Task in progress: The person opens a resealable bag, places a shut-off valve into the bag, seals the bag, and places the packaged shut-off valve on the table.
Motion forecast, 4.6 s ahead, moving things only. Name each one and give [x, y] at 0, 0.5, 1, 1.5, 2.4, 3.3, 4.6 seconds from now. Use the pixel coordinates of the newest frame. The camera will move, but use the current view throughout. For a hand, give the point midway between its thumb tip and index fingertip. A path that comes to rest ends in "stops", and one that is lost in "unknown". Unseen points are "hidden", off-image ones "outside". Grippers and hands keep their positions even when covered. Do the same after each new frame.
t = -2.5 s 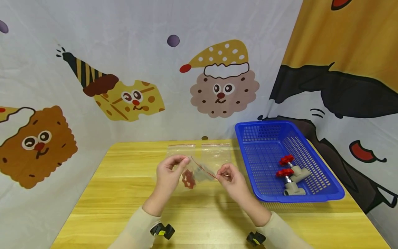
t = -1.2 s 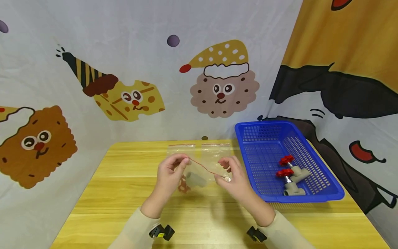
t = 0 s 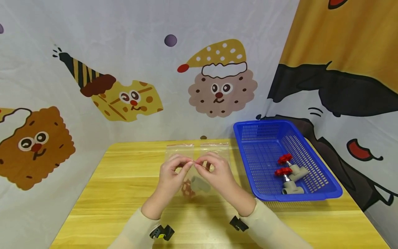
clear zip bag containing a red-handled valve: [197, 182] [196, 183] [195, 180] [195, 178] [193, 179] [190, 179] [187, 178]
left hand: [194, 163] [195, 164] [192, 163] [189, 161] [184, 160] [176, 158] [173, 157]
right hand: [195, 165] [196, 166] [195, 167] [199, 169] [203, 172] [211, 175] [214, 179]

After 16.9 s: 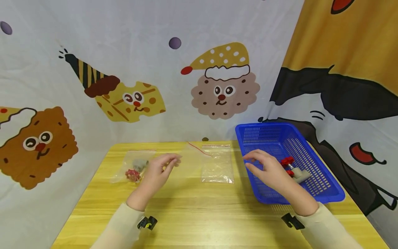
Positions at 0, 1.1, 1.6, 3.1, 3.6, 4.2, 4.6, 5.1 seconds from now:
empty clear zip bag with red seal: [188, 165] [193, 173] [192, 179] [192, 188] [186, 186] [192, 184] [191, 185] [189, 185]
left hand: [180, 159] [187, 165] [193, 168] [196, 177] [199, 173] [200, 176] [199, 164] [194, 165]
right hand: [246, 162] [213, 168] [209, 175] [211, 178] [206, 182] [216, 179] [212, 181] [204, 180]

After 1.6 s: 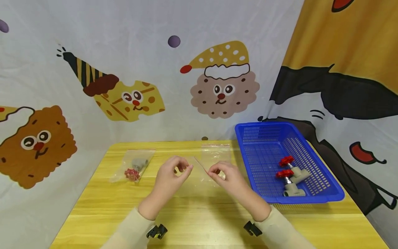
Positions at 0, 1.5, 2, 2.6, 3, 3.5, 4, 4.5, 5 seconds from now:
empty clear zip bag with red seal: [192, 178] [191, 188] [186, 186] [191, 183] [190, 185] stops
left hand: [192, 167] [196, 176] [199, 172] [199, 176] [198, 164] [194, 165] [195, 163] stops
right hand: [208, 175] [210, 178] [206, 182] [216, 178] [212, 180] [203, 180] [201, 185] [202, 188] [201, 189]

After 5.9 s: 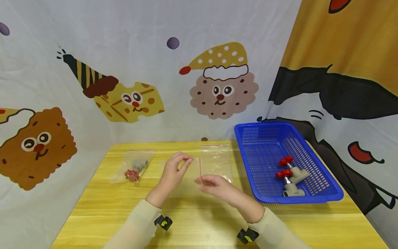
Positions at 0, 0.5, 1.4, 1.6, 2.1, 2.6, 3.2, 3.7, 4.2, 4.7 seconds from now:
right hand: [198, 185] [199, 183] [264, 164] [279, 163] [292, 171] [296, 177] [291, 186] [289, 190] [288, 188] [288, 182]

